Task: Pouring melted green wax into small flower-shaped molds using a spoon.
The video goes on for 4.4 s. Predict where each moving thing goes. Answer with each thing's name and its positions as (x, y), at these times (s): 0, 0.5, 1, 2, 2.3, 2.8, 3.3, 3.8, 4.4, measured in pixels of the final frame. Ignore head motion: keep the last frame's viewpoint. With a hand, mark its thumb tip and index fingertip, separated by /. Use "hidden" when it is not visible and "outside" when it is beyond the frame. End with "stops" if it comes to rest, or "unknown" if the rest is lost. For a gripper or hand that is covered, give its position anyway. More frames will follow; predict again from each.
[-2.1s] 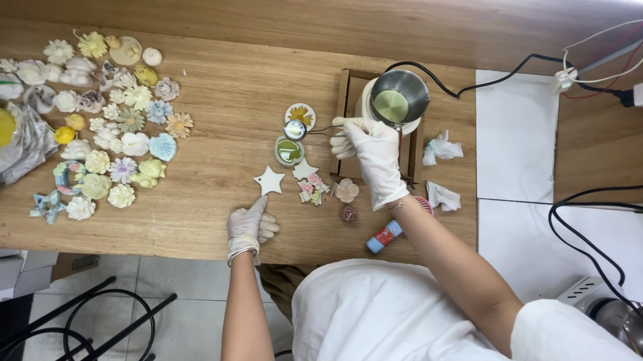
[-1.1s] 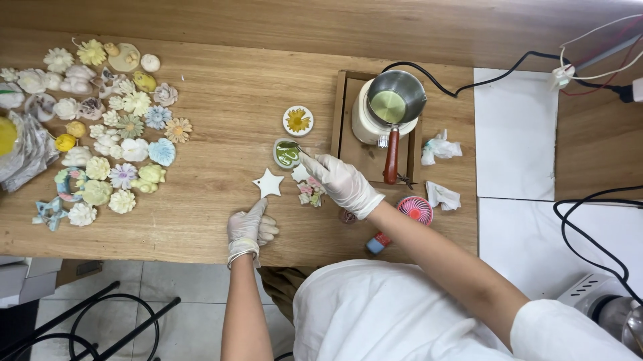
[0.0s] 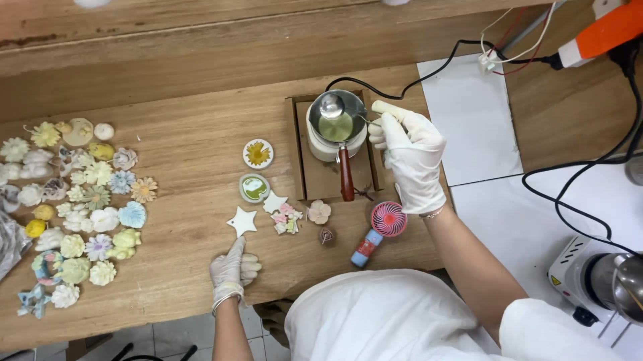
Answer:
small metal spoon: (336, 107) (338, 120) (332, 123) (310, 124) (277, 137) (240, 167) (246, 187) stops
right hand: (386, 116)/(379, 106) (371, 112)/(363, 110) (373, 111)/(363, 114) (365, 105)/(353, 108) (330, 115)/(320, 119) (288, 142)/(278, 146) (275, 171)/(268, 173) (267, 187)/(261, 178) (278, 208)/(253, 194)

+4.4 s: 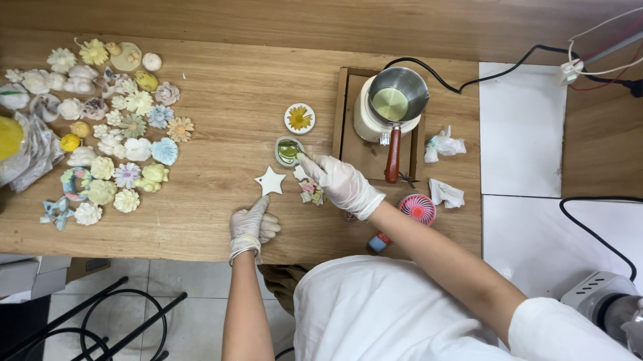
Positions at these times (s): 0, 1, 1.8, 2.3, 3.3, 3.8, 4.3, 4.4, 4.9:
small metal spoon: (291, 146) (410, 92) (398, 105) (401, 100) (298, 143) (294, 147) (297, 143) (299, 138) (423, 89)
left hand: (269, 196)/(272, 218) (272, 193)/(276, 215) (272, 194)/(275, 216) (271, 194)/(275, 217) (268, 195)/(273, 218) (269, 195)/(272, 216) (270, 195)/(273, 216) (270, 195)/(272, 216) (295, 189)/(303, 201)
right hand: (318, 174)/(299, 154) (457, 97)/(447, 91) (446, 103)/(434, 103) (458, 100)/(443, 102) (346, 134)/(334, 136) (318, 151)/(315, 142) (311, 183)/(303, 158) (322, 179)/(313, 154) (477, 122)/(472, 107)

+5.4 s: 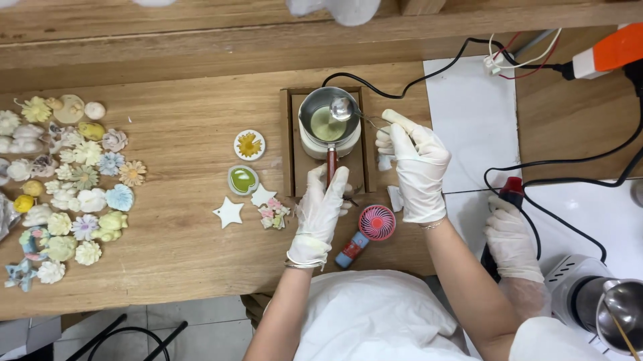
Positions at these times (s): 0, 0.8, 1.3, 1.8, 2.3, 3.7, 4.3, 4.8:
small metal spoon: (346, 109) (351, 110) (346, 125) (344, 129) (342, 128) (334, 123) (324, 127) (310, 132)
right hand: (395, 126)/(390, 113) (398, 124)/(393, 112) (389, 124)/(382, 117) (390, 122)/(380, 120) (397, 118)/(385, 118) (389, 112)/(380, 113) (382, 113)/(371, 114) (369, 117)/(357, 120)

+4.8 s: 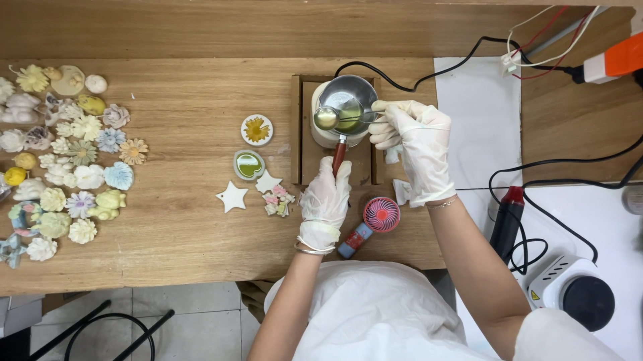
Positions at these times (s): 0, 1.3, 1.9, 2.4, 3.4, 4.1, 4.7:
small metal spoon: (329, 118) (223, 158) (232, 159) (234, 154) (268, 119) (349, 125) (349, 127)
left hand: (348, 164)/(337, 163) (341, 180)/(338, 179) (339, 179)/(335, 173) (343, 186)/(331, 173) (344, 168)/(340, 163) stops
right hand: (390, 105)/(377, 108) (265, 133)/(258, 138) (257, 137)/(255, 140) (251, 153)/(247, 142) (333, 119)/(322, 111) (398, 114)/(387, 113) (401, 115)/(390, 118)

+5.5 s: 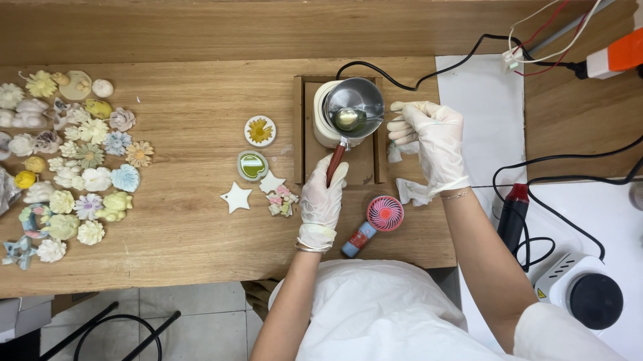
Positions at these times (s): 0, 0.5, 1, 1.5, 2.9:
small metal spoon: (351, 119) (337, 114) (281, 135) (241, 154) (236, 157)
left hand: (346, 165)/(337, 156) (344, 165)/(336, 157) (341, 163)/(332, 157) (341, 172)/(329, 174) (338, 174)/(329, 157)
right hand: (406, 105)/(395, 108) (398, 98)/(387, 99) (340, 113)/(328, 116) (290, 125)/(281, 131) (255, 158)/(246, 145)

